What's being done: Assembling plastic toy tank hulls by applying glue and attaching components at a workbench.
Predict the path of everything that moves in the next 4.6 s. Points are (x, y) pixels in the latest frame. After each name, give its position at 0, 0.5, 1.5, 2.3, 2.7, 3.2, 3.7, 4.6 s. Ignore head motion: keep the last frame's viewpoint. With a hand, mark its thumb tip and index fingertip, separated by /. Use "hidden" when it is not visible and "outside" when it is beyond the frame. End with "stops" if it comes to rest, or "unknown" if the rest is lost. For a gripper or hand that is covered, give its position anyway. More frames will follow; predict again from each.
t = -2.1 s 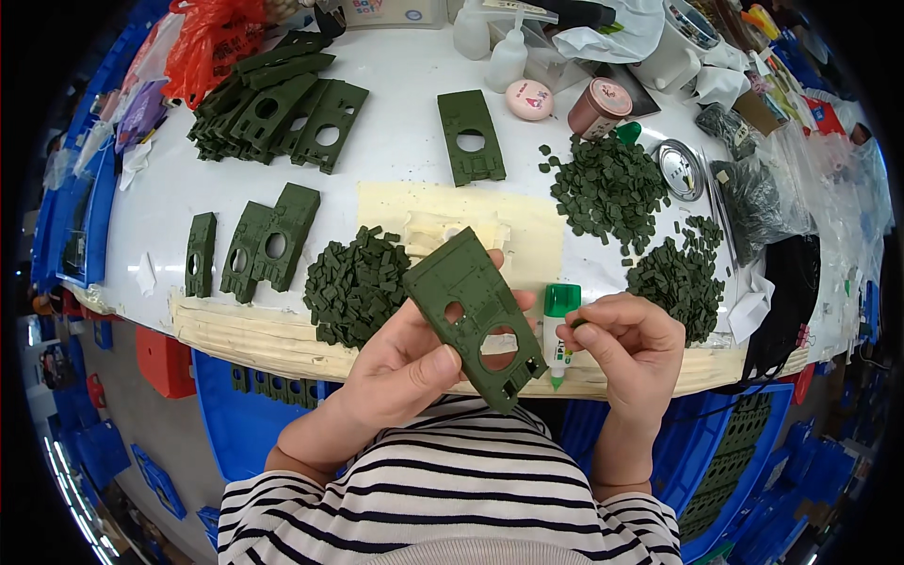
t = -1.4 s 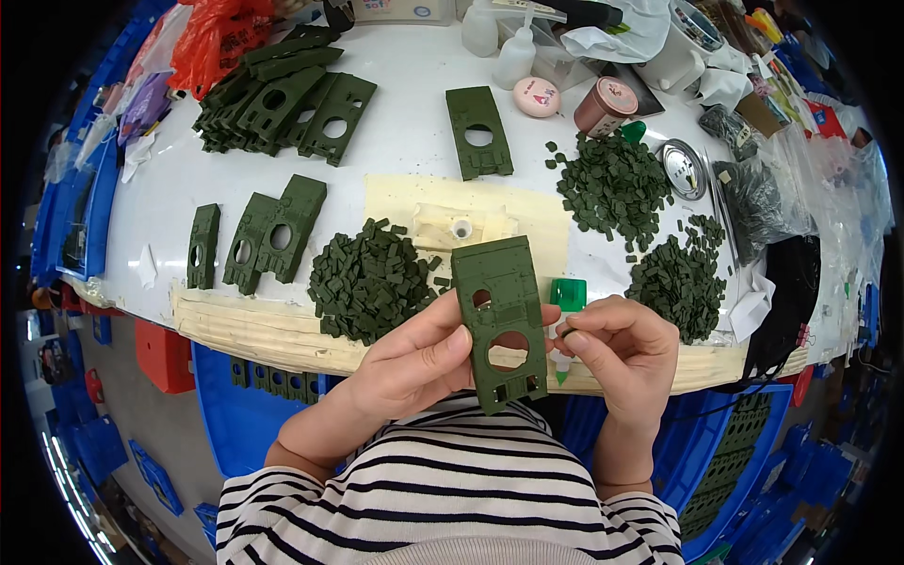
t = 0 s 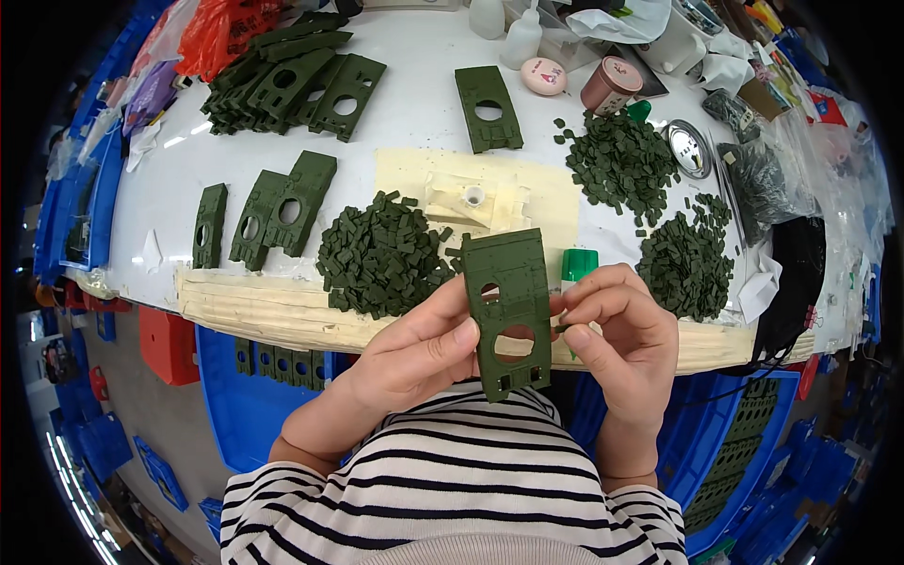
green plastic tank hull: (508, 311) (517, 308) (508, 339) (506, 337) (506, 343) (505, 344) (481, 335) (381, 276)
small green plastic hatch cover: (562, 328) (556, 303) (533, 312) (526, 311) (523, 317) (518, 323) (485, 312) (364, 242)
left hand: (475, 317)/(519, 266) (485, 314)/(519, 265) (497, 308)/(531, 311) (496, 316)/(529, 316) (494, 322)/(537, 315) (490, 322)/(530, 313) (449, 312)/(504, 296) (313, 265)/(402, 237)
right hand: (563, 334)/(569, 319) (552, 314)/(557, 303) (544, 318)/(547, 312) (538, 318)/(547, 308) (537, 321)/(554, 311) (577, 313)/(594, 298) (576, 316)/(589, 303) (482, 292)/(465, 264)

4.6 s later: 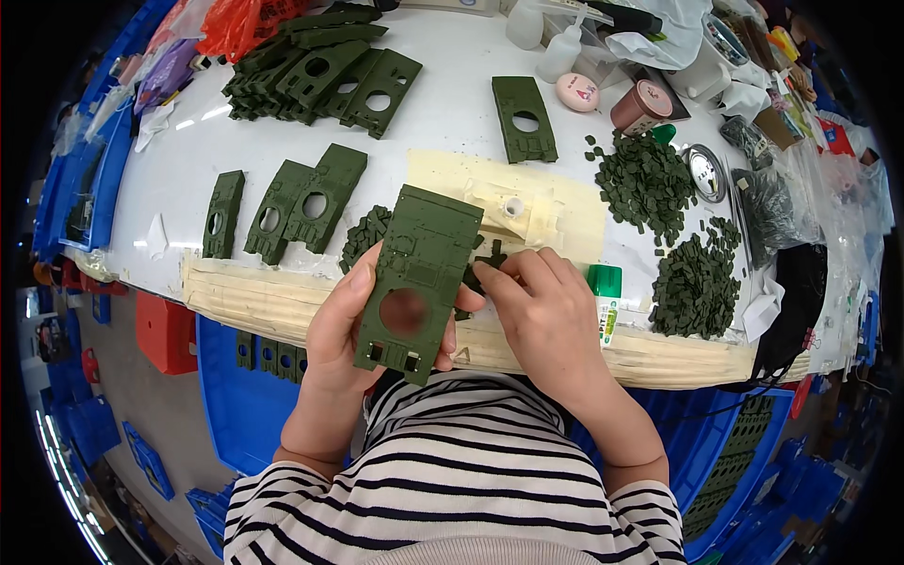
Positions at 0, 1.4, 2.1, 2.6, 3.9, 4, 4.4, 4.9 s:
green plastic tank hull: (418, 280) (469, 265) (430, 259) (425, 258) (543, 284) (532, 276) (535, 274) (560, 313)
small green plastic hatch cover: (403, 244) (455, 236) (413, 227) (407, 226) hidden hidden hidden hidden
small green rectangular plastic piece: (475, 270) (545, 317) hidden hidden hidden hidden (608, 310) (619, 317)
left hand: (349, 264)/(438, 241) (396, 253)/(484, 233) (343, 256)/(445, 220) (336, 256)/(440, 219) (511, 350)/(490, 246) (503, 344)/(479, 240) (513, 334)/(478, 230) (531, 367)/(527, 261)
right hand: (508, 300)/(493, 272) (557, 323)/(557, 314) (536, 339)/(529, 317) (531, 343)/(529, 320) (617, 297)/(623, 283) (623, 305)/(627, 288) (609, 315)/(610, 308) (617, 329)/(625, 316)

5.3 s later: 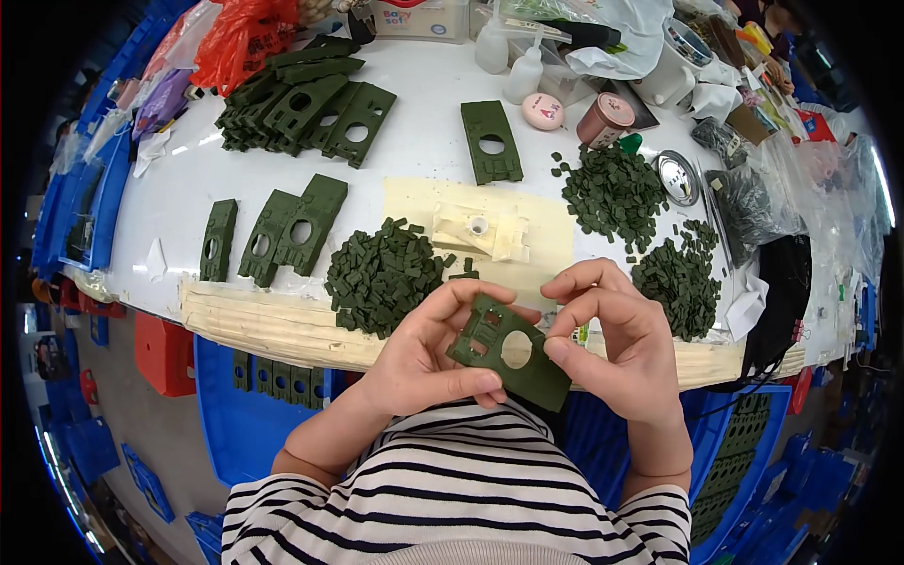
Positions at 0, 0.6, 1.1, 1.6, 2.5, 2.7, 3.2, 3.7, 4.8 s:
green plastic tank hull: (527, 366) (520, 370) (519, 372) (519, 372) (518, 373) (523, 359) (515, 390) (489, 376) (501, 383)
small green rectangular plastic piece: (545, 339) (515, 350) (504, 350) (503, 351) (495, 354) (490, 353) (477, 349) (472, 314) (512, 328)
left hand: (495, 377)/(506, 281) (506, 369)/(516, 284) (508, 372)/(513, 280) (511, 374)/(513, 278) (505, 378)/(519, 283) (502, 379)/(517, 284) (474, 390)/(510, 307) (446, 318)/(520, 290) (487, 323)/(544, 314)
right hand: (553, 352)/(557, 342) (529, 358)/(536, 351) (519, 360)/(526, 349) (519, 361)/(526, 350) (534, 371)/(520, 348) (522, 382)/(501, 357) (665, 308)/(673, 298) (639, 326)/(647, 318) (574, 347)/(578, 317)

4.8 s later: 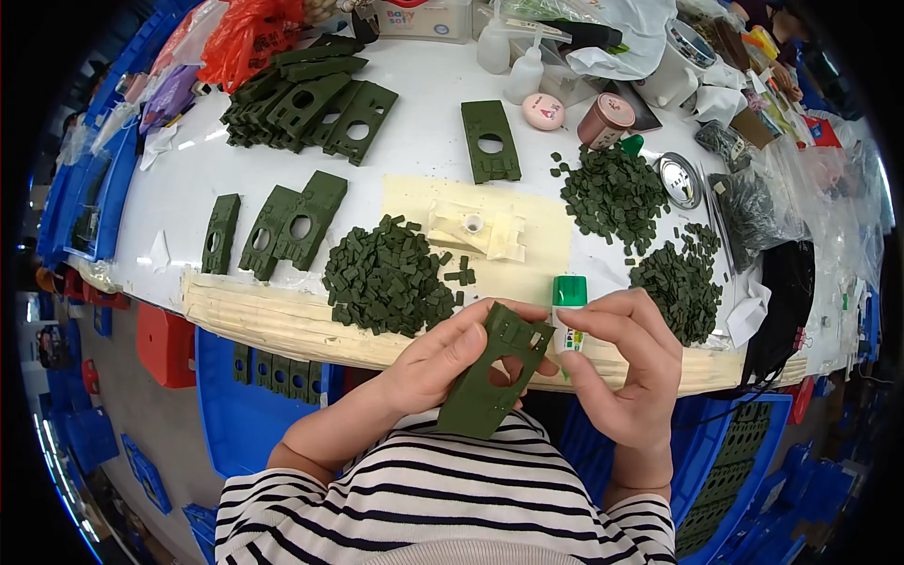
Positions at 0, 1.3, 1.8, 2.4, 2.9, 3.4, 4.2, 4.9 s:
green plastic tank hull: (493, 381) (464, 410) (462, 310) (445, 302) (446, 295) (458, 297) stops
small green rectangular plastic piece: (506, 326) (518, 380) (531, 311) (515, 305) (515, 301) (525, 309) hidden hidden
small green rectangular plastic piece: hidden hidden hidden (565, 309) (554, 324) (527, 346) (516, 343) (514, 341)
left hand: (479, 320)/(539, 314) (502, 336)/(546, 343) (497, 364)/(489, 250) (482, 354)/(473, 246) (486, 346)/(467, 232) (493, 349)/(477, 233) stops
right hand: (568, 347)/(572, 317) (534, 437)/(525, 336) (522, 360)/(553, 285) (572, 317)/(567, 289) (565, 329)/(567, 320) (540, 354)/(542, 343) (528, 350)/(532, 342) (531, 350)/(538, 339)

